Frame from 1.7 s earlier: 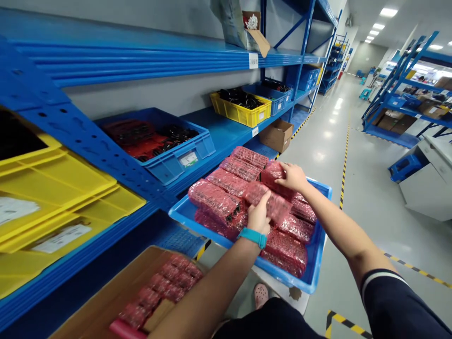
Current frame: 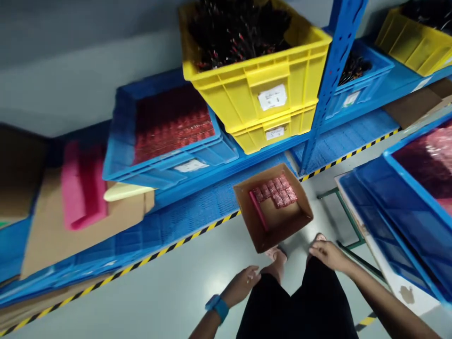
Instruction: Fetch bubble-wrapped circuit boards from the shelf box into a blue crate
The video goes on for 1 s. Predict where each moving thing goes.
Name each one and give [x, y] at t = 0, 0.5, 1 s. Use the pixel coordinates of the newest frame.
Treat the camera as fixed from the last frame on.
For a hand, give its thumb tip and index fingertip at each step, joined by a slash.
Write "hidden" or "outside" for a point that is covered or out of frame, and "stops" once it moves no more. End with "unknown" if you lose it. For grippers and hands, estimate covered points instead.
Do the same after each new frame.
left hand: [261, 275]/[261, 270] [264, 202]/[263, 201] [259, 193]/[254, 193]

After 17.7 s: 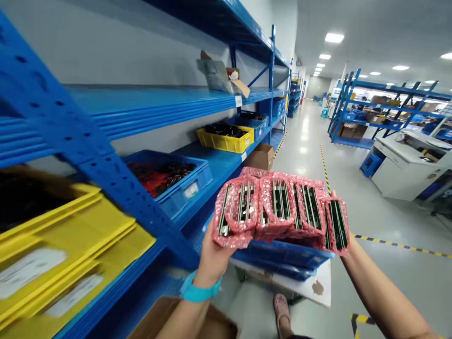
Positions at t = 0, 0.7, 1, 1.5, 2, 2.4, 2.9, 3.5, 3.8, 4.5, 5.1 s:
row of pink bubble-wrapped circuit board packs: [280, 213] [292, 172] [293, 167] [302, 160] [295, 163] [294, 163] [290, 164] stops

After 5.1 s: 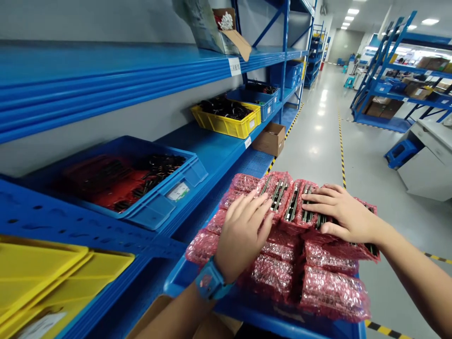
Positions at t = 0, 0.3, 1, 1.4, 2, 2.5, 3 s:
row of pink bubble-wrapped circuit board packs: [311, 211] [307, 212] [303, 212] [311, 215] [317, 218] [322, 217] [321, 221]
left hand: [271, 216]/[274, 202] [288, 230]/[292, 212] [288, 234]/[290, 211] [278, 233]/[276, 188] [292, 235]/[320, 188] [297, 224]/[320, 190] [278, 234]/[288, 199]
right hand: [317, 234]/[300, 210] [316, 238]/[298, 210] [313, 239]/[297, 211] [358, 188]/[339, 187] [325, 195]/[334, 198] [344, 192]/[343, 196] [353, 195]/[349, 202]

